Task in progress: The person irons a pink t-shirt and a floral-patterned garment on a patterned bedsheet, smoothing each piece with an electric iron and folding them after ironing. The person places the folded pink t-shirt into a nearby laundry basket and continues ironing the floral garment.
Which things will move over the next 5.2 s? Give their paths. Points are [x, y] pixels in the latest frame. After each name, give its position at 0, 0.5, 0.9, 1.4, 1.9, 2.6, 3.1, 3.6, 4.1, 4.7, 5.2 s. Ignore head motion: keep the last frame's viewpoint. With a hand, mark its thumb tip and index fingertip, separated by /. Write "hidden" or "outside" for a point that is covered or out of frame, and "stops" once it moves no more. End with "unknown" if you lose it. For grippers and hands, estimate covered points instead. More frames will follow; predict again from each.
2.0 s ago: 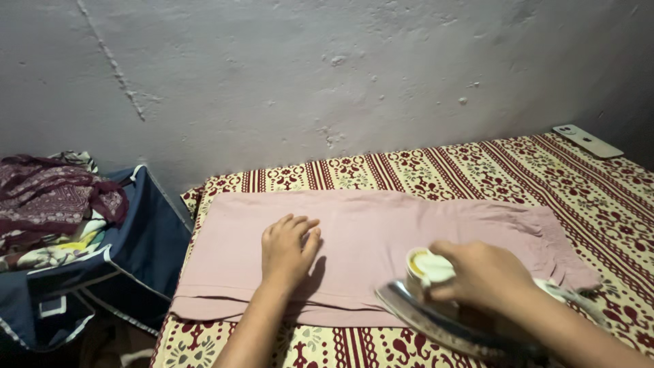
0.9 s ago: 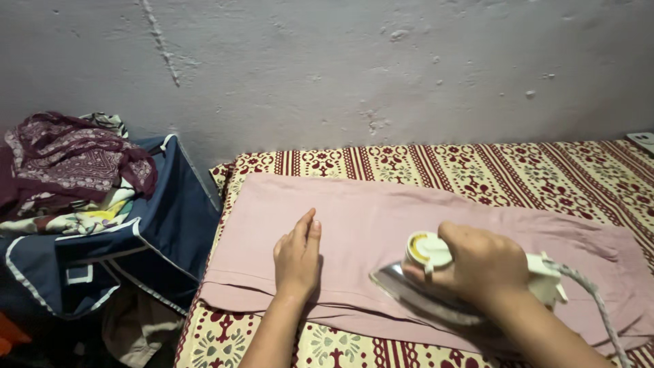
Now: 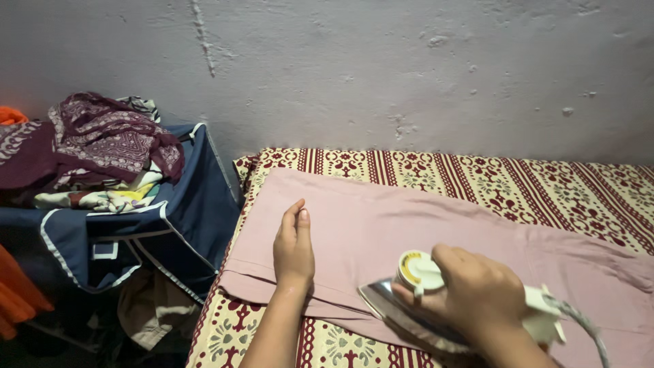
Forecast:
white electric iron: [455, 309] [450, 256] [548, 311] [575, 293] [634, 312] [586, 365] [500, 245] [445, 279] [415, 216] [338, 195] [320, 210]
left hand: [302, 212]/[302, 202] [342, 246]/[324, 213] [347, 250]/[328, 217] [349, 248]/[329, 217] [449, 278]/[426, 236] [372, 257]/[355, 220] [301, 243]/[280, 213] [293, 232]/[280, 210] [283, 221]/[275, 204] [239, 208]/[245, 189] [188, 214]/[212, 197]
right hand: [390, 285]/[440, 268] [395, 239]/[432, 223] [480, 282]/[532, 269] [516, 263]/[551, 247] [563, 273]/[614, 263] [510, 328]/[555, 307] [444, 218]/[481, 196] [384, 261]/[426, 239] [363, 198]/[398, 185] [288, 186]/[324, 166] [275, 210]/[298, 181]

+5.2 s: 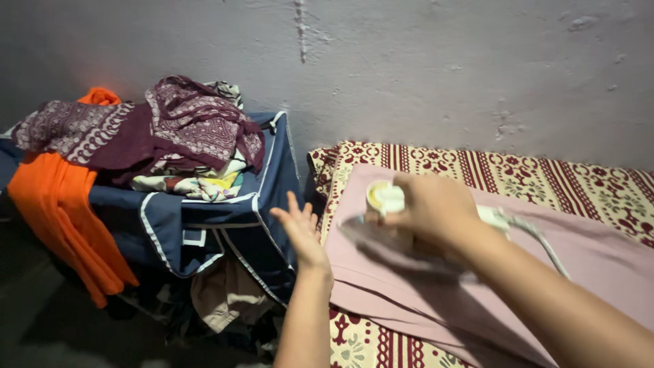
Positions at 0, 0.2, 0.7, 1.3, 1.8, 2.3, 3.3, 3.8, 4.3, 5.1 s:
white electric iron: [421, 230] [429, 272] [417, 197] [549, 304] outside outside outside outside outside outside
pink garment: [496, 276] [496, 276] [496, 276] [496, 276] [513, 309] [571, 328] outside stops
left hand: [274, 214]/[290, 194] [270, 222]/[283, 202] [288, 218]/[297, 198] [377, 253]/[341, 212] [354, 241]/[329, 227] outside/[640, 275] outside/[606, 320] [615, 328]/[537, 265] [577, 304]/[521, 260] [485, 290]/[465, 253]
right hand: [371, 223]/[395, 192] [376, 260]/[410, 228] [374, 183]/[405, 161] [496, 270]/[536, 255] outside outside outside outside [639, 298]/outside [633, 355]/[639, 305]

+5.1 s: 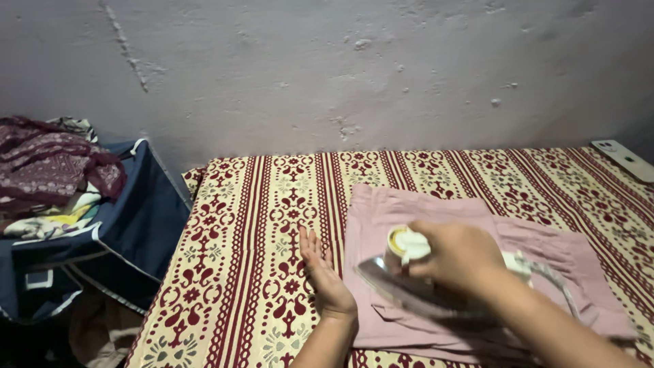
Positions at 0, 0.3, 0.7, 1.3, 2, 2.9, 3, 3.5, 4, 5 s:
white electric iron: [441, 281] [418, 253] [409, 255] [395, 244] [373, 254] [364, 257] [363, 269] [361, 250] [384, 323] [460, 235]
left hand: [304, 251]/[302, 226] [306, 254]/[300, 230] [304, 254]/[298, 229] [305, 244]/[303, 224] [273, 218]/[285, 205] [269, 216]/[286, 202] [269, 216]/[285, 203] [272, 215]/[288, 203] [253, 218]/[283, 202] [393, 301]/[351, 225]
right hand: [403, 268]/[409, 232] [375, 243]/[390, 212] [369, 241]/[385, 209] [361, 211]/[374, 173] [354, 200]/[364, 178] [341, 202]/[352, 178] [342, 214]/[351, 187] [337, 197]/[346, 175] [346, 272]/[343, 227] [416, 223]/[447, 196]

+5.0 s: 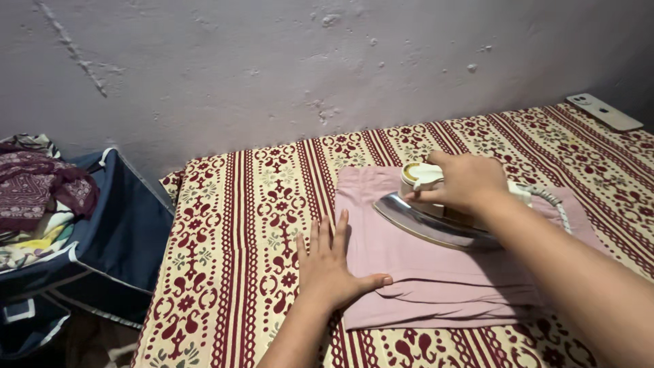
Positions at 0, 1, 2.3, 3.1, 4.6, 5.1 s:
white electric iron: [453, 210] [457, 246] [433, 178] [432, 180] [469, 287] [441, 210]
left hand: [391, 283]/[341, 211] [362, 246]/[326, 209] [379, 284]/[366, 241] [384, 287]/[335, 211] [357, 246]/[335, 210] [351, 243]/[333, 210]
right hand: [407, 202]/[436, 171] [428, 244]/[432, 203] [401, 170]/[417, 146] [392, 168]/[410, 145] [435, 292]/[445, 238] [405, 207]/[417, 183]

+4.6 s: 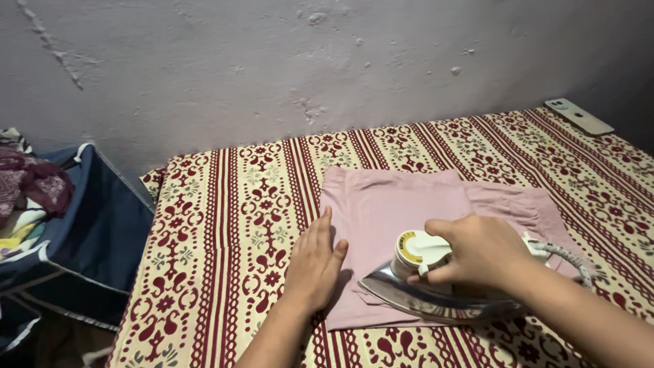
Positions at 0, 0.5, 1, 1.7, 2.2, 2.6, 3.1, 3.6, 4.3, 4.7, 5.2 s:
white electric iron: [450, 278] [423, 207] [482, 332] outside outside outside stops
pink garment: [429, 240] [429, 240] [429, 240] [429, 240] [429, 240] [429, 240] [429, 240] [416, 238] [424, 240] [408, 238] [376, 243]
left hand: [344, 241]/[323, 207] [338, 238]/[321, 207] [339, 233]/[334, 211] [503, 263]/[477, 225] [505, 272]/[488, 232] [499, 268]/[482, 233] [460, 293]/[439, 246] [445, 296]/[423, 249] [420, 286]/[410, 252] [390, 243]/[387, 225] [341, 234]/[323, 213]
right hand: [418, 283]/[427, 233] [390, 204]/[401, 181] [453, 338]/[453, 293] outside outside outside [551, 237]/[556, 245] [526, 237]/[563, 236] [529, 217]/[517, 216] [477, 207]/[471, 212] [348, 298]/[349, 241]

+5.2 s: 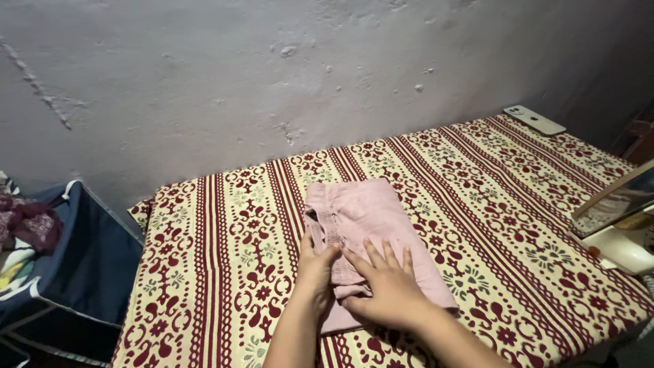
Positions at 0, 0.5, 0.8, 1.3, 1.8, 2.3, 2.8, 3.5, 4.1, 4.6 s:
white electric iron: [623, 220] [623, 220] [623, 220] [623, 220] [623, 220] outside [629, 193] [390, 247] [401, 264] [387, 254]
left hand: [336, 245]/[317, 226] [322, 249]/[294, 217] [386, 222]/[362, 192] [363, 238]/[344, 214] [366, 245]/[343, 212] [385, 273]/[376, 247] [401, 279]/[390, 255] [345, 281]/[321, 246] [350, 279]/[342, 255] [355, 278]/[336, 253]
right hand: [348, 305]/[345, 251] [350, 241]/[357, 207] [361, 253]/[358, 218] [364, 228]/[369, 200] [384, 249]/[386, 221] [629, 246]/outside [597, 207]/[613, 209] [359, 211]/[375, 181] [366, 227]/[374, 200] [352, 209]/[361, 186]

